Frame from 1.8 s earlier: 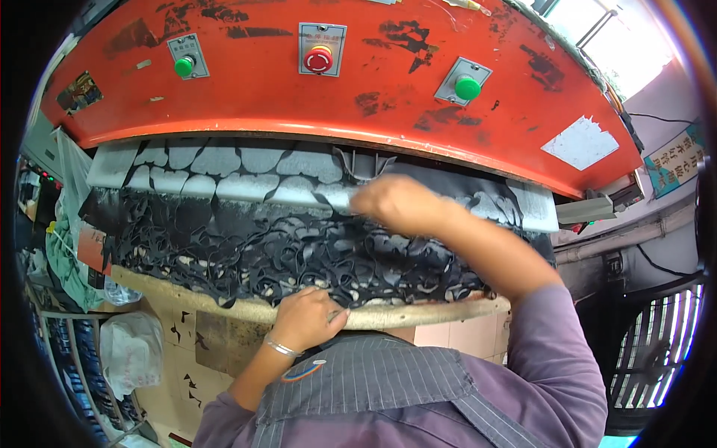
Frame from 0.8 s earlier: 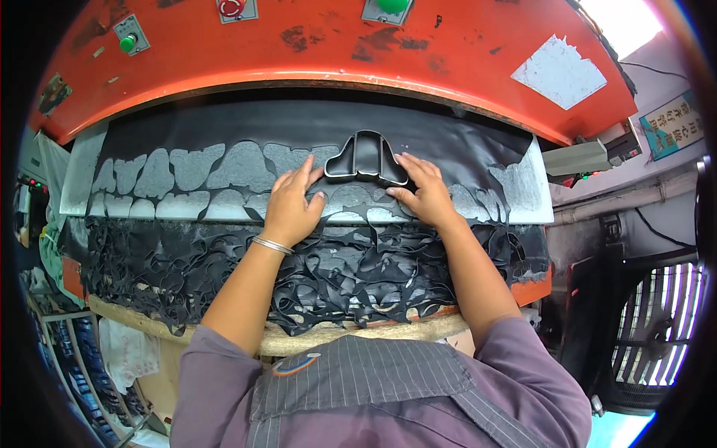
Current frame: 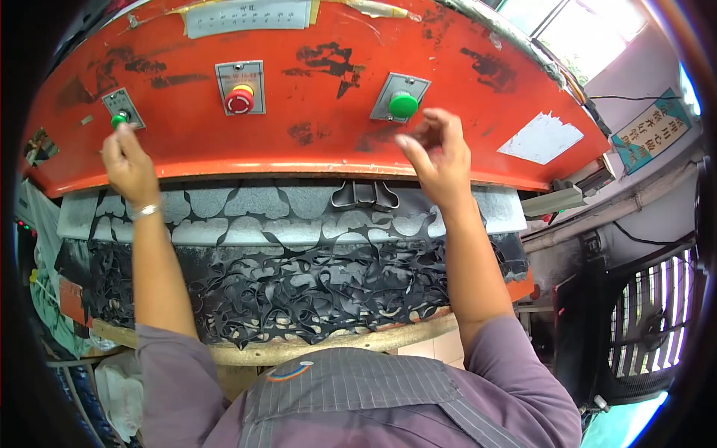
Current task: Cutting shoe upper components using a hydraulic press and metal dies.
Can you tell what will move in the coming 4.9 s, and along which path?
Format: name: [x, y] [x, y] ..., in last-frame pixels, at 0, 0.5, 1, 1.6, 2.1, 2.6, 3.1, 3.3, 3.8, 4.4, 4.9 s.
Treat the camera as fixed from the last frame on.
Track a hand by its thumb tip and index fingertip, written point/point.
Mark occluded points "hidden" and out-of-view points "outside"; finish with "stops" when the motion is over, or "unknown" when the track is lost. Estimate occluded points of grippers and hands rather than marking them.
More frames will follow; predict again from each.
large bell-shaped metal cutting die: [364, 195] [364, 195] [364, 195] [354, 172] [369, 241] [425, 270] stops
small curved metal cutting die: hidden hidden hidden [485, 233] [485, 233] [485, 233] [511, 244] [512, 259] [337, 382] outside outside
stack of cut black leather pieces: hidden hidden hidden hidden [353, 243] [273, 308] [290, 360] [318, 359] outside outside outside
sliding press table with wooden handle and white board: [303, 269] [315, 262] [342, 245] [236, 302] stops
left hand: [131, 124]/[139, 125] [307, 322]/[301, 322] [319, 325]/[318, 320] [316, 216]/[291, 189] [335, 251]/[331, 242] [242, 312]/[269, 276] [269, 367]/[287, 336] [286, 365]/[315, 334] [267, 444]/[272, 417] outside outside
right hand: [401, 139]/[422, 118] [351, 339]/[353, 318] [345, 319]/[345, 305] [341, 206]/[353, 169] [368, 279]/[366, 261] [442, 258]/[450, 237] [518, 241]/[506, 236] [524, 254]/[502, 252] [355, 355]/[323, 365] outside outside

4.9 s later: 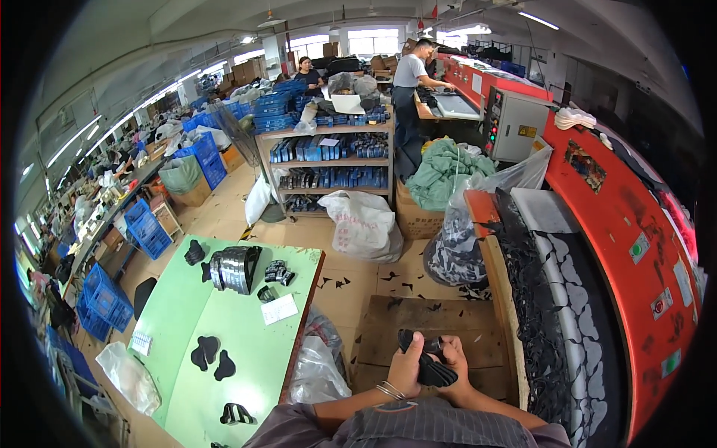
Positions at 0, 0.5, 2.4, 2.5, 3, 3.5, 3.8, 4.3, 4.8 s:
large bell-shaped metal cutting die: [563, 431] [563, 431] [563, 431] [563, 431] [563, 431] [557, 428] [553, 431] [600, 403] [599, 404]
small curved metal cutting die: [434, 346] [404, 351] hidden [579, 369] outside outside stops
stack of cut black leather pieces: [427, 363] [391, 362] [187, 315] [213, 327] hidden hidden hidden hidden hidden
left hand: [414, 334]/[430, 343] [370, 336]/[391, 349] [193, 283]/[201, 277] [240, 259]/[252, 255] [403, 227]/[401, 229] [573, 322]/[570, 321] [600, 388]/[611, 378] [589, 387]/[604, 371] [585, 390]/[602, 376]
right hand: [425, 356]/[429, 349] [399, 362]/[399, 356] [583, 369]/[588, 356] [575, 382]/[582, 371] outside [555, 430]/[562, 419] [555, 417]/[555, 417] [603, 411]/[595, 419] [579, 418]/[594, 417]

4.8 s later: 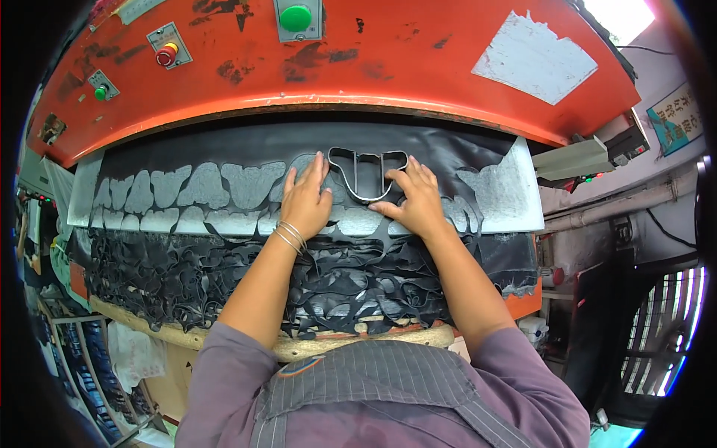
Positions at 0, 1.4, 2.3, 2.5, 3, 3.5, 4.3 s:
large bell-shaped metal cutting die: [367, 174] hidden [349, 184] [364, 168] [424, 165] [398, 271] [379, 278]
small curved metal cutting die: [491, 293] [491, 293] [491, 293] [491, 293] [491, 293] [489, 285] [414, 179]
sliding press table with wooden handle and white board: [308, 255] [292, 266] [340, 249] stops
left hand: [327, 193]/[317, 153] [292, 345]/[290, 333] [304, 196]/[302, 200] [336, 199]/[333, 201] [380, 203]/[369, 171] [369, 296]/[375, 265] [364, 274]/[361, 254]
right hand: [374, 210]/[389, 175] [346, 355]/[342, 334] [330, 176]/[324, 175] [347, 149]/[344, 147] [451, 173]/[454, 170] [475, 297]/[491, 267] [414, 194]/[412, 165]

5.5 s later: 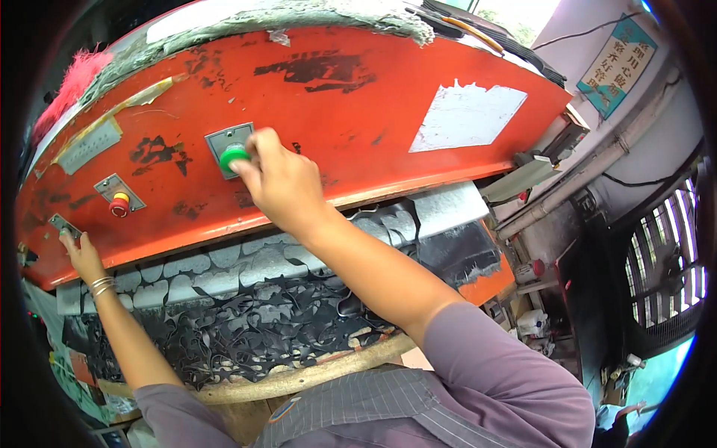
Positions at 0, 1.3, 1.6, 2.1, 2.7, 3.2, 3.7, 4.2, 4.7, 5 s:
small curved metal cutting die: hidden [386, 221] [408, 201] [408, 203] hidden hidden [406, 203] [383, 193] [383, 195] [391, 192]
sliding press table with wooden handle and white board: [274, 314] [336, 263] [343, 264] [327, 262] [289, 299] [303, 307] [310, 298] stops
left hand: [86, 227]/[71, 225] [310, 362]/[297, 367] [314, 358]/[302, 366] [310, 356]/[301, 363] [82, 233]/[68, 227] [300, 364]/[296, 359] [312, 356]/[304, 356] [360, 218]/[353, 201] [362, 220]/[357, 198] [245, 203]/[227, 185]
right hand: [245, 176]/[265, 154] [388, 232]/[382, 209] [415, 218]/[409, 192] [415, 216]/[413, 192] [239, 176]/[256, 141] [343, 370]/[340, 353] [409, 222]/[414, 200] [392, 204]/[391, 181] [394, 206]/[392, 183] [397, 196]/[408, 170]

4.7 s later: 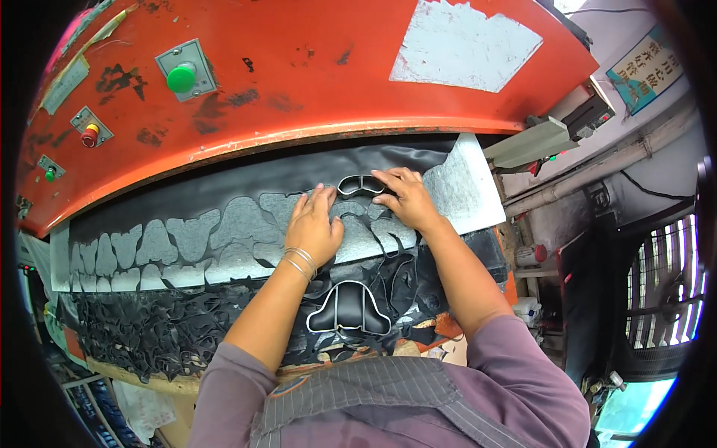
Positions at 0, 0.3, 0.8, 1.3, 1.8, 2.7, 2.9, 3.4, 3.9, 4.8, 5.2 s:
large bell-shaped metal cutting die: [348, 309] [348, 309] [348, 309] [348, 309] [348, 309] [348, 309] [348, 309] [348, 309] [348, 309] [188, 311] [146, 305]
small curved metal cutting die: [362, 186] [368, 194] [364, 191] [360, 189] [357, 188] hidden hidden hidden [439, 267] hidden hidden
black leather sheet with cutouts: [269, 181] [269, 181] [269, 181] [269, 181] [269, 181] [188, 210] [197, 202] [213, 203] [233, 197] [229, 202] [229, 202]
sliding press table with wooden handle and white board: [286, 291] [286, 291] [286, 291] [263, 284] [274, 289] [261, 285] stops
left hand: [334, 219]/[328, 191] [196, 201]/[176, 180] [87, 266]/[83, 253] [253, 380]/[251, 379] [260, 380]/[254, 385] [96, 280]/[98, 282] [85, 251]/[84, 257] [72, 233]/[74, 243] [70, 250]/[69, 254] [128, 373]/[123, 349] [99, 338]/[101, 301]
right hand: [375, 201]/[374, 172] [376, 199]/[394, 166] [204, 284]/[223, 258] [306, 388]/[297, 369] [357, 204]/[361, 171] [421, 198]/[441, 184] [406, 176]/[435, 178] [409, 177]/[417, 178] [401, 206]/[415, 203] [376, 339]/[385, 335] [111, 342]/[111, 336]

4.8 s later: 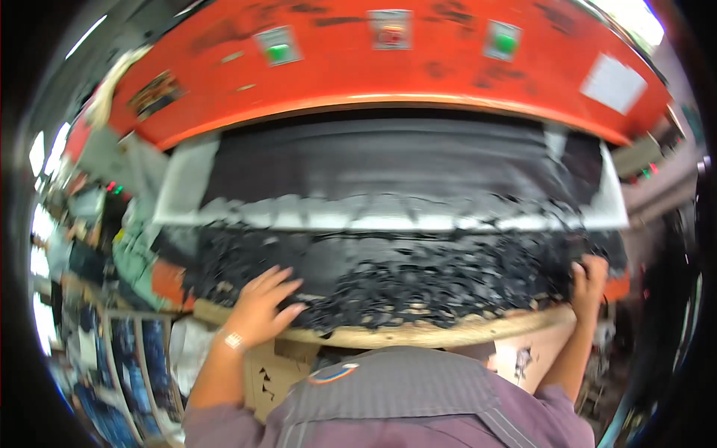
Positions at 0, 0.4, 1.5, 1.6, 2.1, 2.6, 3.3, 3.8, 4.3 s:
large bell-shaped metal cutting die: [409, 247] [335, 241] [252, 185] [250, 186] [243, 188] [243, 188] [243, 188] [257, 191] [298, 180]
sliding press table with wooden handle and white board: [392, 252] [392, 252] [392, 252] [392, 252] [392, 252] [392, 252] [221, 281] [202, 244] [202, 244]
left hand: [300, 315]/[297, 286] [291, 265]/[287, 225] [212, 219]/[201, 197] [211, 219]/[200, 197] [204, 208]/[195, 193] [288, 155]/[288, 166] [247, 316]/[245, 318] [216, 239]/[211, 220] [243, 200]/[230, 176]
right hand: [573, 265]/[579, 262] [302, 272]/[304, 265] [241, 207]/[245, 179] [240, 207]/[242, 180] [264, 190]/[274, 150] [588, 119]/[599, 132] [160, 223]/[149, 217] [217, 173]/[219, 171] [274, 193]/[284, 163]

